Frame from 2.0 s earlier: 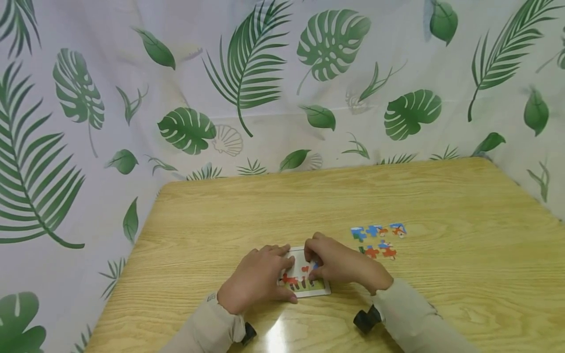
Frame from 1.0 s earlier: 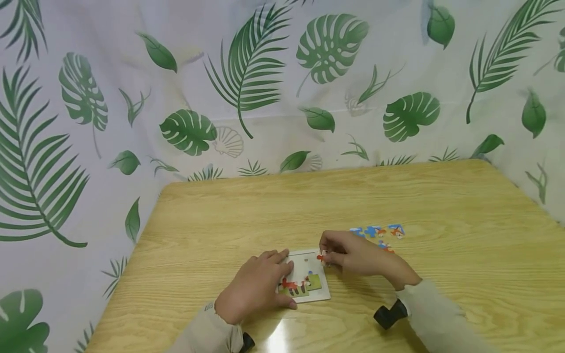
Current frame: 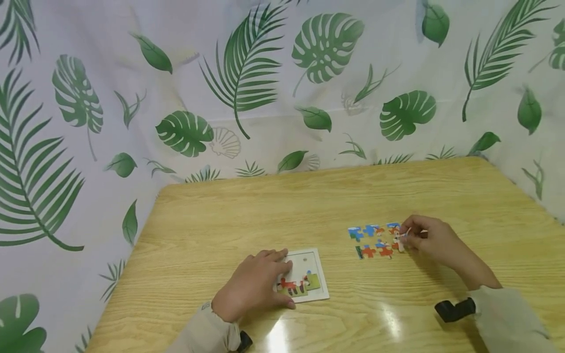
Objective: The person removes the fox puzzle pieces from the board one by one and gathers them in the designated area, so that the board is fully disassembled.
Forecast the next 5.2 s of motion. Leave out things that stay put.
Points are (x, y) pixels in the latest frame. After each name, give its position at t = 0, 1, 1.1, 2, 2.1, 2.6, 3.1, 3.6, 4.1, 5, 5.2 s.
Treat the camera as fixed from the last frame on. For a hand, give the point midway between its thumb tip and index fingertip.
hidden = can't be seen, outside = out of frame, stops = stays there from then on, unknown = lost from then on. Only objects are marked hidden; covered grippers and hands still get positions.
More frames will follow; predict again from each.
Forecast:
white square puzzle board: (301, 276) (302, 276) (302, 276) (304, 269) (304, 268) (307, 263) stops
orange and green corner puzzle piece: (287, 286) (287, 286) (287, 286) (287, 286) (287, 286) (287, 286) (292, 270) (293, 271) (294, 270) (299, 267) (316, 270)
right hand: (400, 230) (400, 238) (401, 238) (390, 231) (383, 231) (324, 251) (299, 267) (300, 263) (300, 259) (308, 258) (322, 262)

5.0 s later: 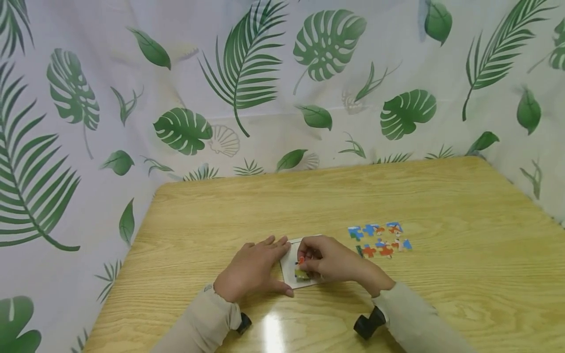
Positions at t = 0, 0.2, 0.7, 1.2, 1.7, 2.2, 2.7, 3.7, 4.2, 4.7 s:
orange and green corner puzzle piece: (302, 268) (318, 271) (361, 268) (373, 273) stops
puzzle piece with fox legs: (308, 276) (308, 276) (308, 276) (308, 276) (308, 276) (308, 276) (308, 276) (295, 277) stops
right hand: (308, 258) (322, 261) (359, 258) (370, 261) (372, 269) (373, 262) (364, 256) (308, 266) (309, 274) (306, 272)

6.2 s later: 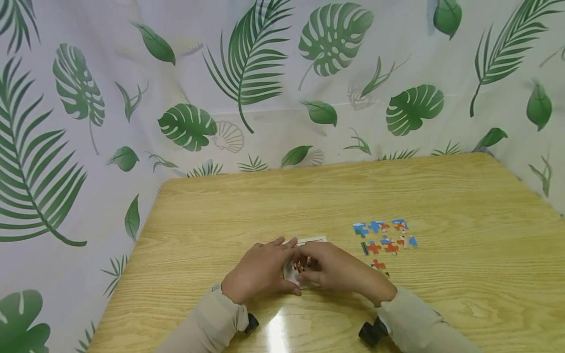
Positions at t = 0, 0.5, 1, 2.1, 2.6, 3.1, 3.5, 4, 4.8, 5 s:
white square puzzle board: (305, 263) (302, 263) (289, 264) (288, 264) (289, 264) (288, 264) (298, 266) (303, 267) stops
puzzle piece with fox legs: (299, 266) (292, 269) (312, 260) (403, 258) (398, 264) (395, 266) hidden hidden (396, 266) (396, 266)
left hand: (309, 262) (308, 264) (288, 266) (298, 265) (298, 265) (297, 265) (306, 264) (297, 259) stops
right hand: (304, 265) (296, 264) (312, 257) (396, 252) (392, 261) (391, 254) (371, 248) (323, 248) (314, 263) (317, 264)

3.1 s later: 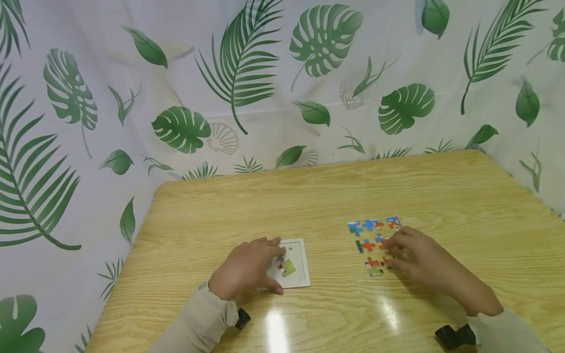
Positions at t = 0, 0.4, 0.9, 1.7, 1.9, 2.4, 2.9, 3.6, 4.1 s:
white square puzzle board: (283, 264) (293, 265) (298, 266) stops
green corner puzzle piece: (287, 267) (287, 267) (287, 267) (297, 267) (297, 269) (297, 266) (298, 256) (341, 248) (386, 249)
right hand: (384, 252) (364, 245) (317, 247) (309, 262) (311, 262) (308, 261) (307, 255) (344, 243) (383, 239)

